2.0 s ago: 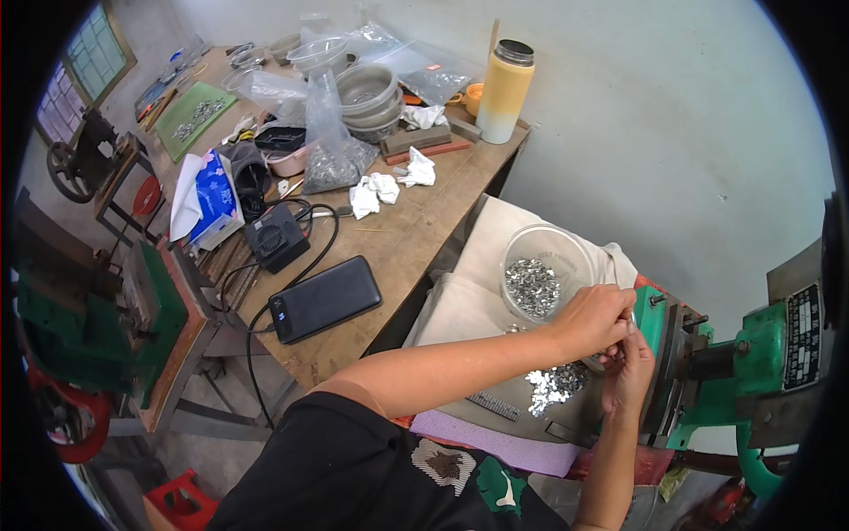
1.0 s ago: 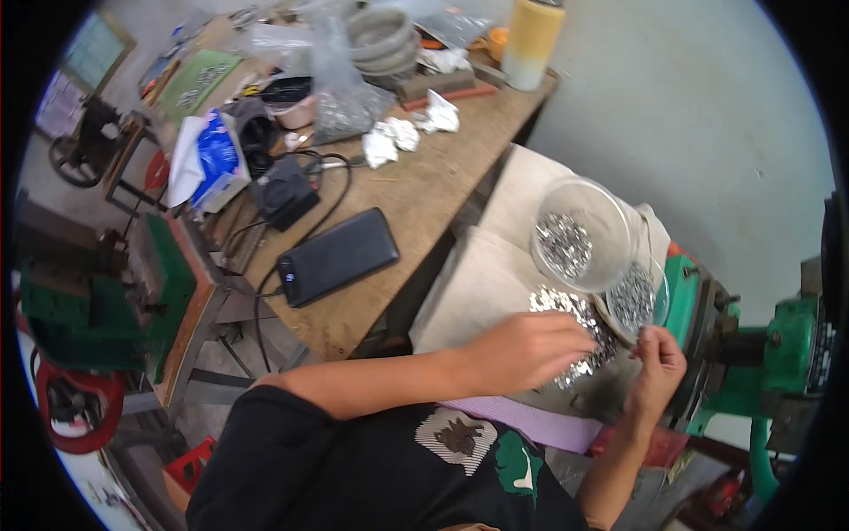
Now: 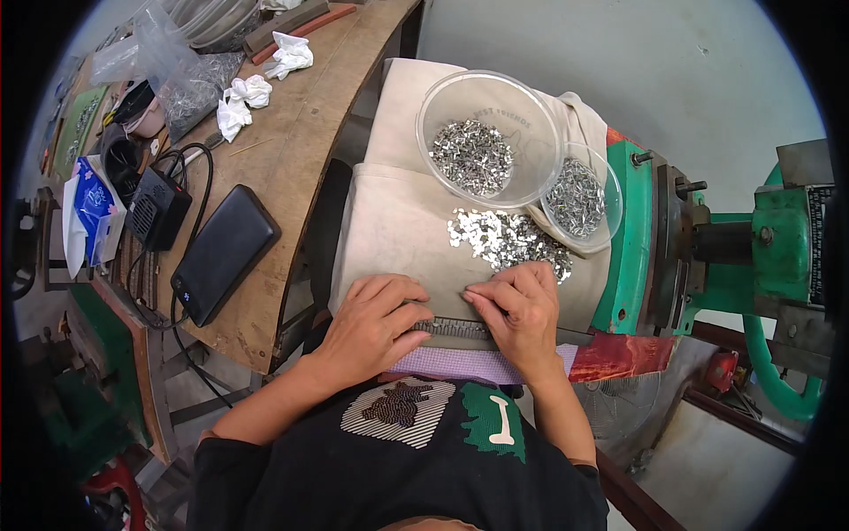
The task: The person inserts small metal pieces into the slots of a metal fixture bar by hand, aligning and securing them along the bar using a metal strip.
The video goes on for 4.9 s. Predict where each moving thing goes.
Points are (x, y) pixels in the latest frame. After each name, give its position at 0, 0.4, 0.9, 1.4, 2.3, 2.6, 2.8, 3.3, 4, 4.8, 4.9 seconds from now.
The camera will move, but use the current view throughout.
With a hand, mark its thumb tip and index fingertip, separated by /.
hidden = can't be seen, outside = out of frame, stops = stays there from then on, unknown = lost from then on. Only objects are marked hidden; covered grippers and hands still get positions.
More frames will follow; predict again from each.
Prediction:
slotted metal fixture bar: (454, 328) (454, 328) (454, 328) (454, 328) (454, 328) (454, 328) (454, 328) (442, 326) (413, 323) stops
bunch of small metal pins: (464, 292) (465, 294) (463, 294) (465, 295) (486, 293) (479, 296) (468, 299) (464, 302) (414, 308) (419, 313) (419, 313)
left hand: (421, 340)/(425, 318) (419, 336)/(417, 325) (420, 335)/(419, 322) (424, 331)/(423, 322) (444, 345)/(447, 331) (424, 336)/(423, 322) (423, 334)/(422, 325) (401, 340)/(390, 312) (406, 336)/(395, 319) stops
right hand: (474, 297)/(478, 290) (473, 300)/(478, 291) (468, 302)/(473, 294) (471, 302)/(477, 295) (488, 301)/(495, 294) (482, 306)/(489, 299) (474, 306)/(480, 297) (471, 307)/(475, 300) (418, 317)/(429, 307) (425, 322)/(431, 310) (424, 323)/(432, 311)

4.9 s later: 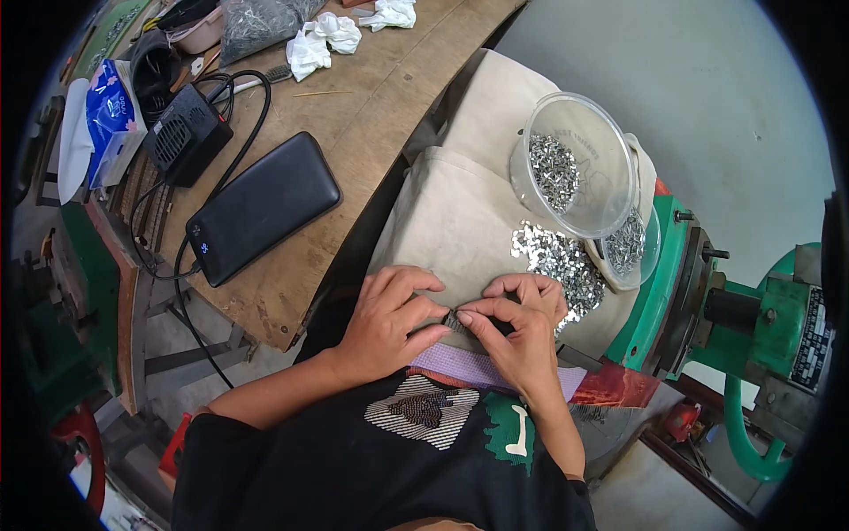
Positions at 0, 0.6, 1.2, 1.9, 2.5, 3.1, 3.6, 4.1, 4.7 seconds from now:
slotted metal fixture bar: (455, 323) (461, 325) (466, 327) (469, 327) stops
bunch of small metal pins: (456, 312) (461, 314) (471, 319) (480, 324) (490, 328) (498, 329) (499, 329) (504, 331) (519, 334)
left hand: (439, 336)/(437, 317) (436, 335)/(433, 315) (434, 331)/(434, 310) (431, 332)/(431, 311) stops
right hand: (461, 323)/(470, 312) (466, 325)/(478, 313) (476, 331)/(487, 319) (482, 335)/(495, 322) (494, 336)/(504, 325) (501, 338)/(510, 328) (505, 338)/(513, 328) (508, 340)/(519, 330) (523, 344)/(530, 337)

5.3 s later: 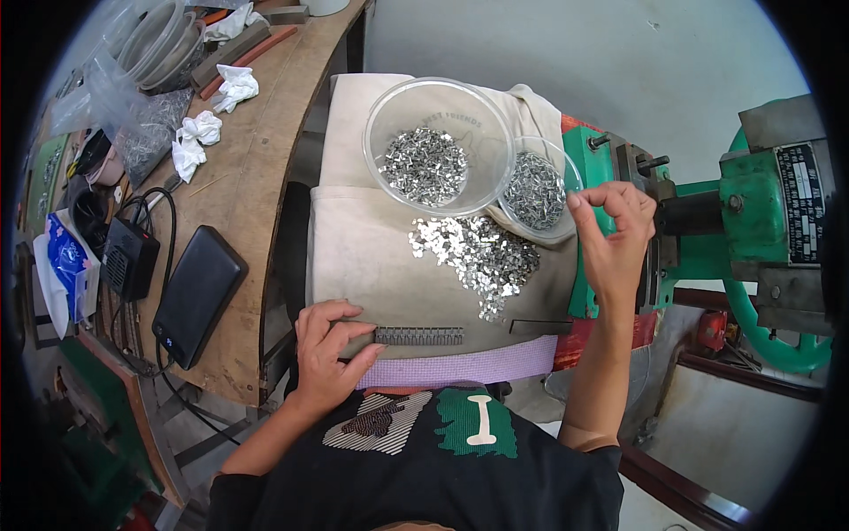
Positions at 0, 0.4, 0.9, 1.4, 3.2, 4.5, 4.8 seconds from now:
right hand: (567, 205)/(578, 207) (530, 254)/(538, 246) (432, 333)/(432, 321) (424, 336)/(429, 325) (452, 345)/(452, 336) (475, 313)/(475, 301) (471, 341)/(473, 329)

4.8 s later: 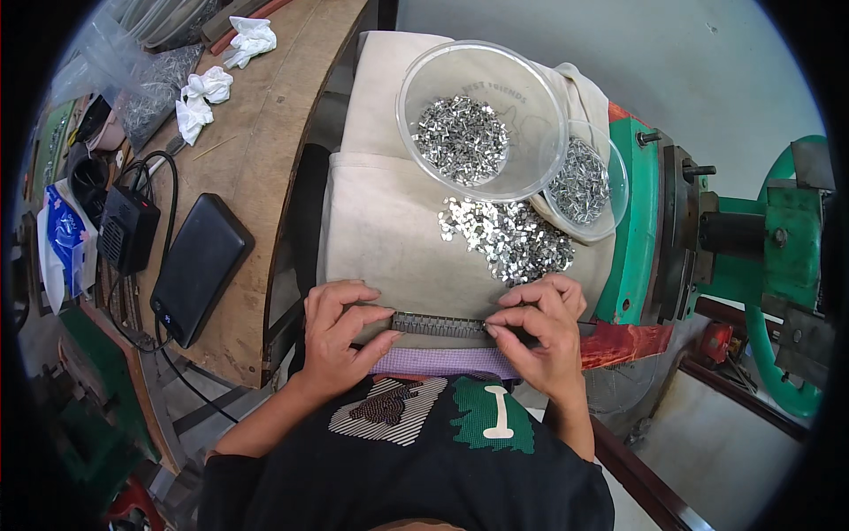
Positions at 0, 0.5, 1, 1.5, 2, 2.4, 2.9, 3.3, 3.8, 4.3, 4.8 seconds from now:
right hand: (492, 334)/(495, 323) (471, 343)/(473, 333) (480, 341)/(483, 332) (484, 341)/(487, 332) (487, 344)/(492, 334) (489, 344)/(495, 337) (493, 339)/(498, 330) (487, 347)/(480, 333) (570, 346)/(580, 336) (549, 354)/(560, 349) (489, 341)/(494, 334)

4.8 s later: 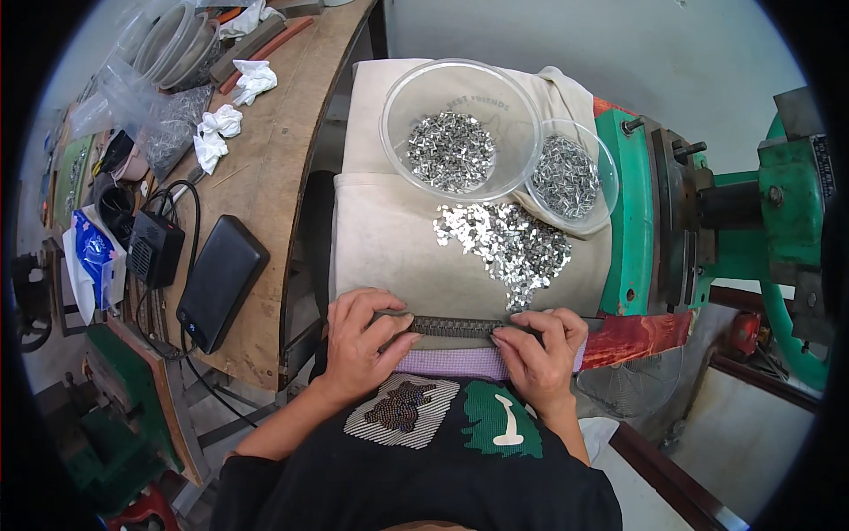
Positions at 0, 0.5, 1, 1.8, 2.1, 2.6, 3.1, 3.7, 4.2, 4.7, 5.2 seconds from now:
slotted metal fixture bar: (456, 328) (444, 327) (459, 328) (451, 328) (444, 326) (452, 326) (458, 327) (456, 333) (449, 331) (452, 332) (435, 331)
left hand: (408, 340)/(404, 325) (415, 339)/(407, 323) (413, 341)/(408, 324) (412, 342)/(407, 325) (415, 340)/(407, 325) (415, 340)/(407, 325) (412, 339)/(405, 322) (416, 352)/(406, 335) (406, 347)/(400, 326) (403, 337)/(403, 307) (399, 343)/(398, 331)
right hand: (497, 343)/(500, 334) (467, 340)/(465, 331) (495, 299)/(493, 291) (478, 335)/(478, 325) (466, 342)/(467, 332) (489, 340)/(492, 333) (505, 340)/(508, 332) (494, 315)/(495, 303) (471, 314)/(471, 304) (470, 303)/(476, 297) (458, 326)/(459, 319)

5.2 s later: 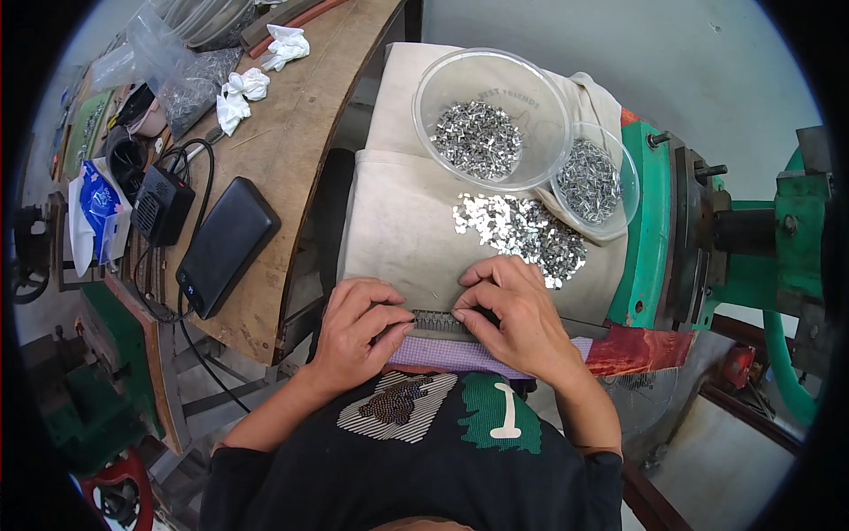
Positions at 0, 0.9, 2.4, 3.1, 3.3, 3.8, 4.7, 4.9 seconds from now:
slotted metal fixture bar: (442, 321) (466, 322) (460, 321) (451, 324) (447, 325) (456, 326) (449, 338) (453, 336)
flat metal strip: (585, 331) (585, 331) (575, 327) (454, 317) (446, 316) (452, 318) (451, 330) (463, 330)
left hand: (402, 329)/(403, 316) (427, 342)/(454, 326) (402, 330)/(404, 306) (392, 309)/(382, 304) (407, 316)/(393, 310) (412, 325)/(398, 318) (406, 348)/(407, 326) (406, 341)/(408, 321)
right hand: (464, 318)/(466, 311) (527, 347)/(533, 336) (579, 348)/(594, 329) (483, 342)/(488, 319) (471, 340)/(475, 316) (490, 340)/(502, 310) (483, 354)/(497, 334) (482, 350)/(497, 334)

